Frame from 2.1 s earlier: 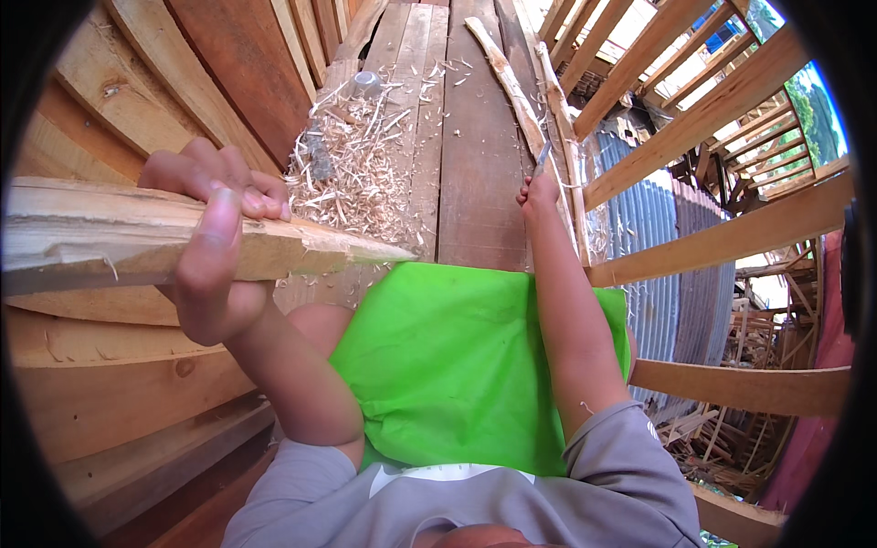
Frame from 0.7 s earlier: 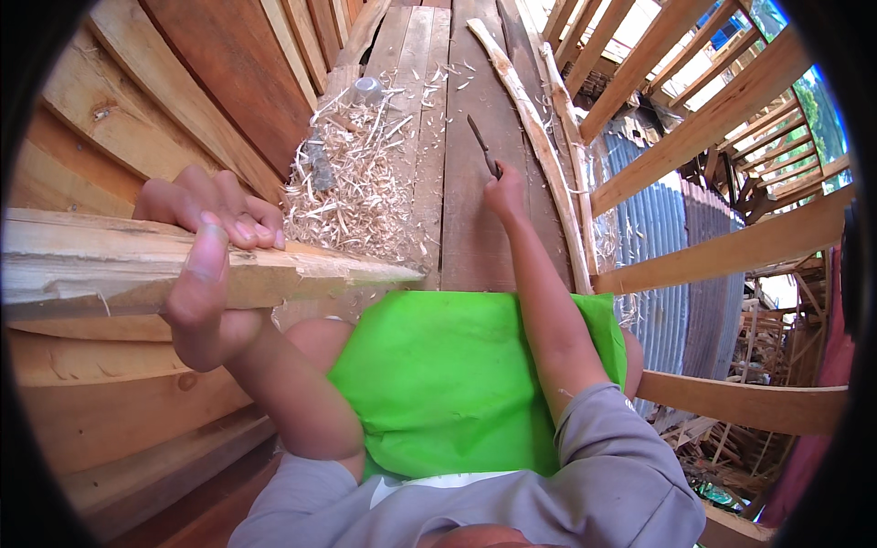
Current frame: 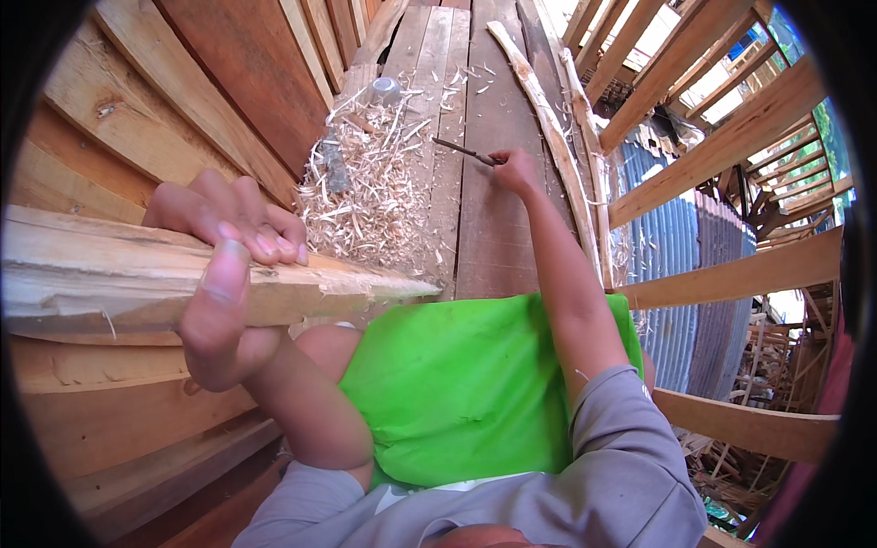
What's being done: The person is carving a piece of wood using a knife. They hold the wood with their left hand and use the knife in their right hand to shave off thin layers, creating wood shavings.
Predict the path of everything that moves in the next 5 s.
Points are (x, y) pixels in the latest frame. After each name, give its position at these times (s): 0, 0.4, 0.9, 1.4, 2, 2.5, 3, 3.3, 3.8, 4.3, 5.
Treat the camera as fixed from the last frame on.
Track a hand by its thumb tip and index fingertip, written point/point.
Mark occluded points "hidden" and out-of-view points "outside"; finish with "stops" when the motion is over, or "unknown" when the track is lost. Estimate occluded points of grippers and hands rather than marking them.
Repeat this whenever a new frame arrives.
long tapered wooden piece: (247, 285) (242, 284) (251, 279) (255, 213) (298, 187) (396, 161) (387, 123) (372, 165) (365, 190) (351, 200) (357, 203)
carving knife: (470, 153) (482, 135) (512, 154) (558, 175) (507, 202) (490, 206) (478, 209) (474, 211) (469, 212) (439, 208) (472, 212)
left hand: (217, 262)/(217, 233) (211, 265)/(214, 235) (260, 241)/(247, 221) (340, 197)/(318, 190) (351, 148)/(338, 154) (456, 126)/(378, 95) (331, 133)/(358, 66) (373, 125)/(363, 127) (364, 182)/(343, 157) (349, 182)/(327, 157) (353, 189)/(334, 164)
right hand: (499, 164)/(496, 154) (496, 158)/(495, 149) (523, 181)/(526, 169) (565, 213)/(570, 197) (513, 230)/(505, 244) (491, 224)/(487, 238) (481, 231)/(481, 228) (474, 233)/(471, 252) (491, 222)/(475, 245) (480, 222)/(468, 247) (497, 225)/(480, 252)

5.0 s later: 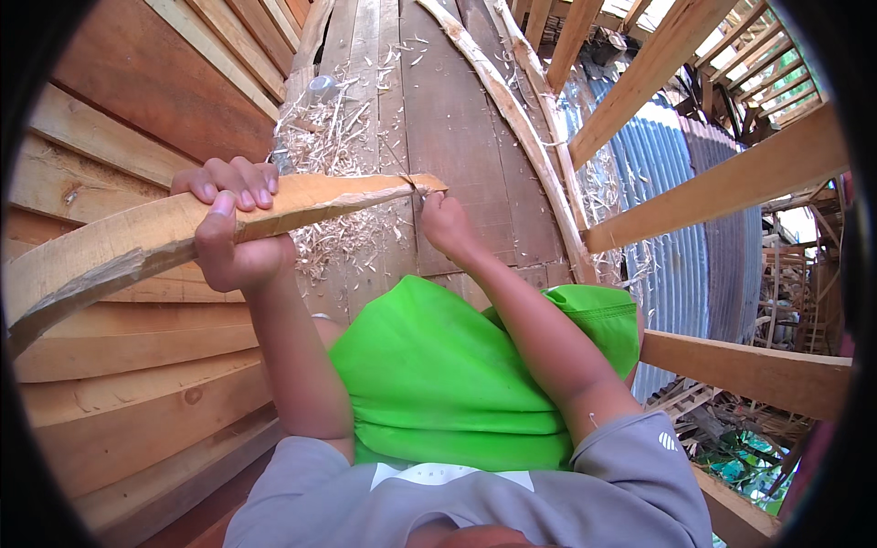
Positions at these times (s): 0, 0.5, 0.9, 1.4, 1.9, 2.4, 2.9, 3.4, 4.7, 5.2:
carving knife: (410, 182) (413, 182) (417, 181) (408, 182) (381, 181) (376, 179) (427, 181) (434, 182) (423, 178) (411, 169)
right hand: (437, 188)/(430, 219) (435, 190)/(429, 219) (437, 186)/(434, 218) (431, 193)/(428, 222) (425, 186)/(422, 218) (425, 187)/(424, 217) (442, 188)/(437, 218) (452, 184)/(461, 209) (423, 188)/(425, 222) (412, 189)/(412, 221)

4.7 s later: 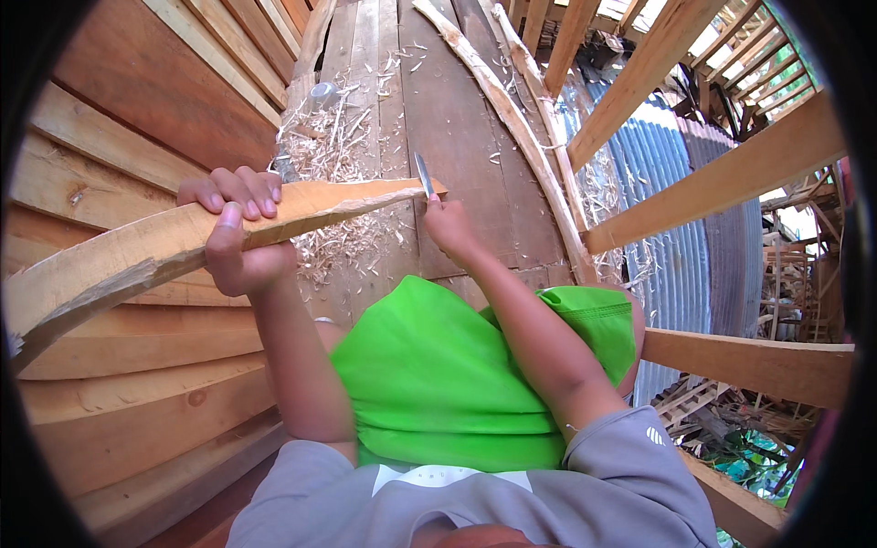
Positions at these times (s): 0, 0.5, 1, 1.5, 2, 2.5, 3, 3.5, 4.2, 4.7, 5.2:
carving knife: (426, 182) (415, 173) (409, 176) (404, 172) (396, 172) (394, 176) (391, 173) (377, 176) (391, 169) (380, 179) (357, 179)
right hand: (426, 192)/(428, 225) (416, 193)/(416, 225) (416, 200)/(417, 217) (418, 194)/(419, 210) (417, 193)/(419, 215) (420, 194)/(420, 219) (410, 196)/(412, 216) (396, 195)/(400, 222) (404, 203)/(410, 216) (413, 188)/(411, 219) (392, 191)/(393, 223)

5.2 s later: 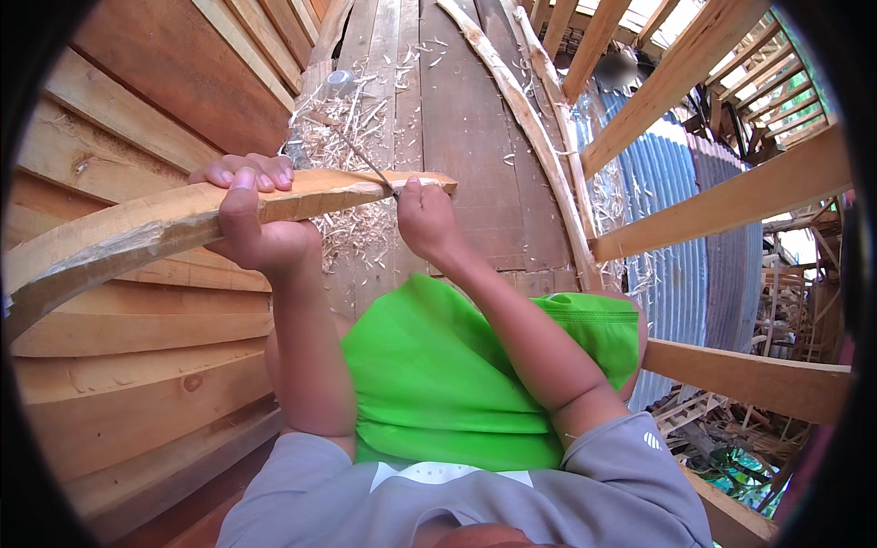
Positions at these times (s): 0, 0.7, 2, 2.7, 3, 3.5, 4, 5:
carving knife: (374, 170) (396, 175) (424, 178) (425, 179) (367, 174) (428, 178) (429, 181) (423, 174)
right hand: (409, 185)/(406, 218) (425, 188)/(420, 219) (443, 187)/(437, 221) (436, 187)/(430, 214) (421, 180)/(421, 214) (439, 182)/(433, 214) (448, 187)/(440, 215) (438, 186)/(435, 216)

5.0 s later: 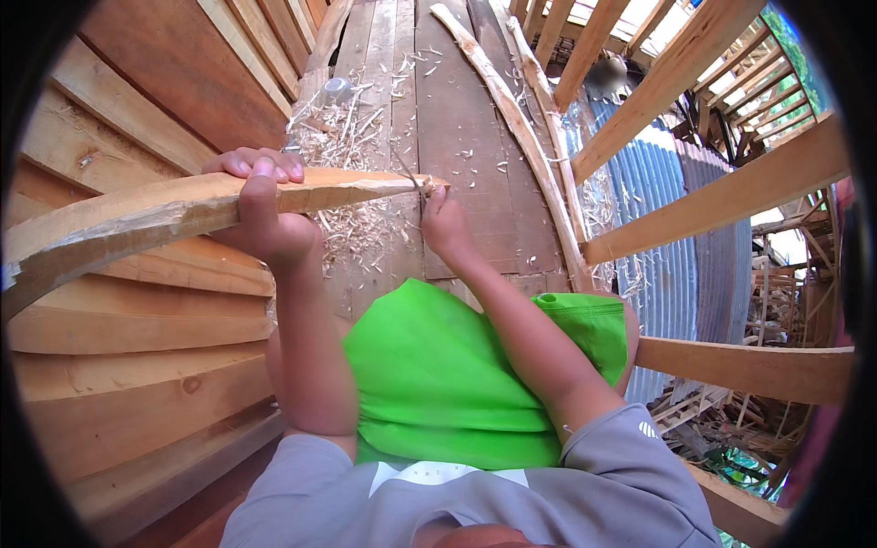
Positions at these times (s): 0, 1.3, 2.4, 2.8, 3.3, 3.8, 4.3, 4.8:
carving knife: (414, 181) (543, 184) (516, 177) (457, 187) (473, 185) (462, 195) (435, 187) (398, 180)
right hand: (429, 193)/(426, 222) (553, 184)/(533, 205) (510, 195)/(518, 191) (464, 208)/(466, 203) (470, 209)/(473, 201) (463, 220)/(469, 207) (446, 210)/(446, 220) (428, 193)/(423, 222)

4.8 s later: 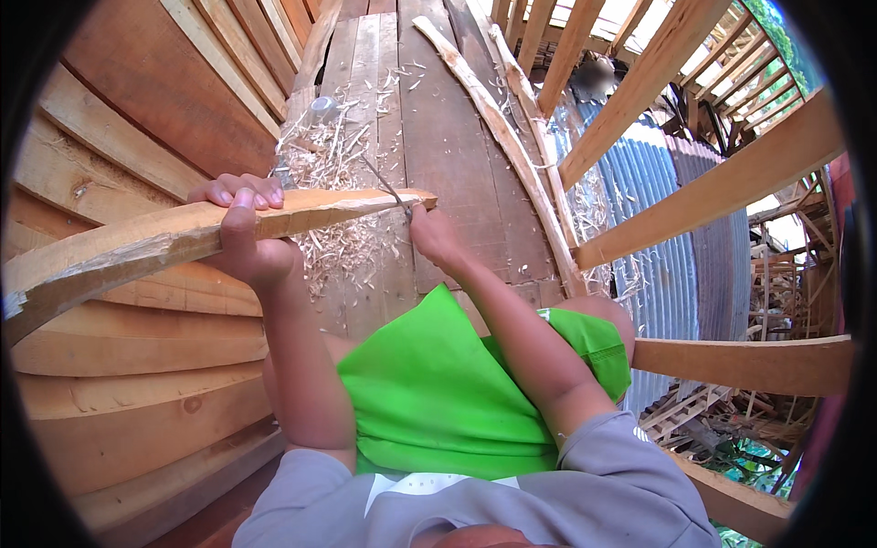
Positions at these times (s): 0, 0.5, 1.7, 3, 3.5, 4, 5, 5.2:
carving knife: (393, 193) (370, 188) (381, 187) (412, 187) (407, 186) (406, 184) (418, 185) (405, 186)
right hand: (423, 205)/(420, 235) (416, 202)/(417, 224) (423, 199)/(418, 225) (426, 199)/(439, 226) (424, 196)/(438, 222) (420, 196)/(432, 221) (420, 199)/(428, 222) (416, 199)/(425, 224)

